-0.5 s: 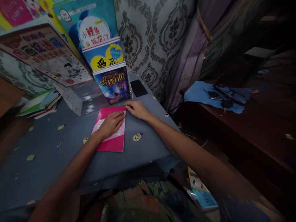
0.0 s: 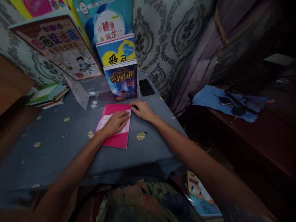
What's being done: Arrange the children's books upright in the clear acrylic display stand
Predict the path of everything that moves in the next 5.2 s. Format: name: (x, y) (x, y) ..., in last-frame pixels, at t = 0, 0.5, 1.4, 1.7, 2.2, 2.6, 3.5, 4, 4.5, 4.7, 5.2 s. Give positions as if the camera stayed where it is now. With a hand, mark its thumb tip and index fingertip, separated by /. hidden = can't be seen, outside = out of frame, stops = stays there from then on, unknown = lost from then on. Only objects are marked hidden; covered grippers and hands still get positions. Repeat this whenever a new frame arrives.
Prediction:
pink children's picture book: (114, 125) (114, 125) (114, 126) (113, 126) (113, 126) (112, 126) (113, 126) (113, 125) (113, 124) (113, 123) (111, 109)
left hand: (127, 120)/(132, 117) (127, 123)/(131, 121) (126, 129)/(128, 130) (124, 136)/(128, 135) (121, 149)/(127, 147) (118, 155)/(123, 151) (94, 143)/(98, 137) (94, 129)/(94, 125) (108, 117)/(104, 115) (108, 117)/(102, 113) (99, 104)/(93, 100)
right hand: (131, 107)/(128, 106) (129, 114)/(127, 110) (128, 119)/(126, 111) (126, 119)/(127, 111) (125, 121)/(126, 111) (125, 121)/(126, 111) (126, 121)/(127, 111) (126, 121)/(126, 111) (126, 121)/(126, 111) (126, 121)/(126, 107) (127, 112)/(122, 112)

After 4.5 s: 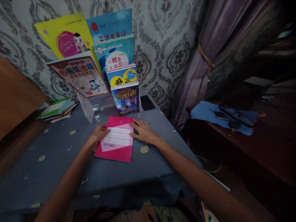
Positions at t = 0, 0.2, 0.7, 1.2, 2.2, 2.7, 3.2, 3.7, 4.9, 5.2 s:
pink children's picture book: (117, 138) (117, 136) (117, 122) (120, 135) (122, 134) stops
left hand: (113, 130)/(109, 128) (113, 130)/(107, 126) (107, 119)/(102, 114) (110, 144)/(114, 136) (109, 133)/(113, 129) (108, 125)/(111, 124) (108, 125)/(111, 121) (108, 124)/(110, 123) (122, 121)/(130, 116) (123, 121)/(130, 117)
right hand: (129, 134)/(129, 125) (129, 135)/(129, 121) (131, 126)/(126, 126) (131, 128)/(126, 127) (135, 128)/(127, 127) (122, 128)/(118, 128) (109, 126)/(108, 123) (117, 125)/(115, 120) (134, 116)/(127, 113) (134, 116)/(127, 114)

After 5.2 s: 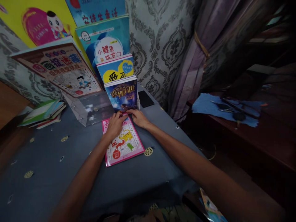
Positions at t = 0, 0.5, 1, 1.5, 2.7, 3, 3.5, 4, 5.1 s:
left hand: (120, 121)/(128, 116) (121, 123)/(130, 119) (121, 129)/(132, 125) (123, 132)/(135, 130) (133, 147)/(146, 152) (131, 154)/(146, 151) (128, 170)/(138, 156) (103, 181)/(115, 166) (113, 124)/(111, 124)
right hand: (133, 115)/(124, 113) (133, 115)/(124, 113) (130, 116)/(124, 113) (128, 119)/(124, 114) (128, 119)/(124, 114) (128, 119)/(124, 114) (128, 119)/(124, 115) (128, 119)/(124, 115) (131, 117)/(124, 113)

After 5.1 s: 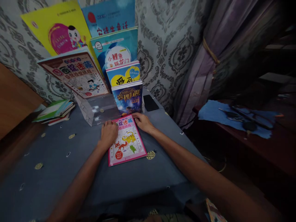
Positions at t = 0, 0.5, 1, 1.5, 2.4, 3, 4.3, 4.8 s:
left hand: (118, 125)/(116, 125) (135, 122)/(127, 122) (129, 120)/(127, 124) (129, 120)/(128, 123) (142, 159)/(141, 150) (139, 154)/(140, 151) (113, 130)/(111, 124) (112, 127)/(111, 125)
right hand: (136, 120)/(128, 116) (135, 116)/(129, 114) (135, 116)/(131, 114) (136, 115)/(132, 114) (140, 126)/(135, 125) (138, 129)/(134, 129) (125, 129)/(126, 121) (126, 129)/(127, 121)

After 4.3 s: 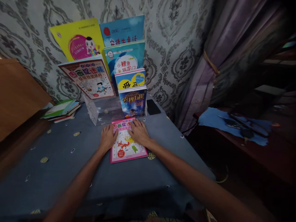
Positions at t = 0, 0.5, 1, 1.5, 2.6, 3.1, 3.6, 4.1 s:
pink children's picture book: (127, 139) (127, 139) (121, 137) (116, 137) (120, 122) (121, 121) (118, 121) (114, 119)
left hand: (116, 130)/(115, 124) (116, 127)/(115, 125) (106, 120)/(110, 123) (100, 119)/(104, 120) (116, 129)/(113, 124) (115, 129)/(113, 124) (107, 125)/(106, 123) (105, 128)/(102, 123)
right hand: (129, 130)/(129, 123) (129, 129)/(130, 122) (127, 125)/(125, 124) (126, 133)/(122, 128) (130, 127)/(127, 126) (130, 127)/(129, 128) (130, 128)/(127, 127) (129, 124)/(126, 121)

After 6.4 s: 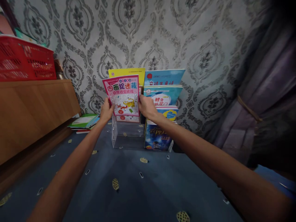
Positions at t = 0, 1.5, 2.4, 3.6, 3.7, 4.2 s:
pink children's picture book: (124, 99) (127, 105) stops
right hand: (140, 102)/(137, 101) (135, 115)/(133, 109) (132, 117)/(130, 110) (133, 117)/(131, 110) (134, 116)/(133, 106) (134, 110)/(139, 96)

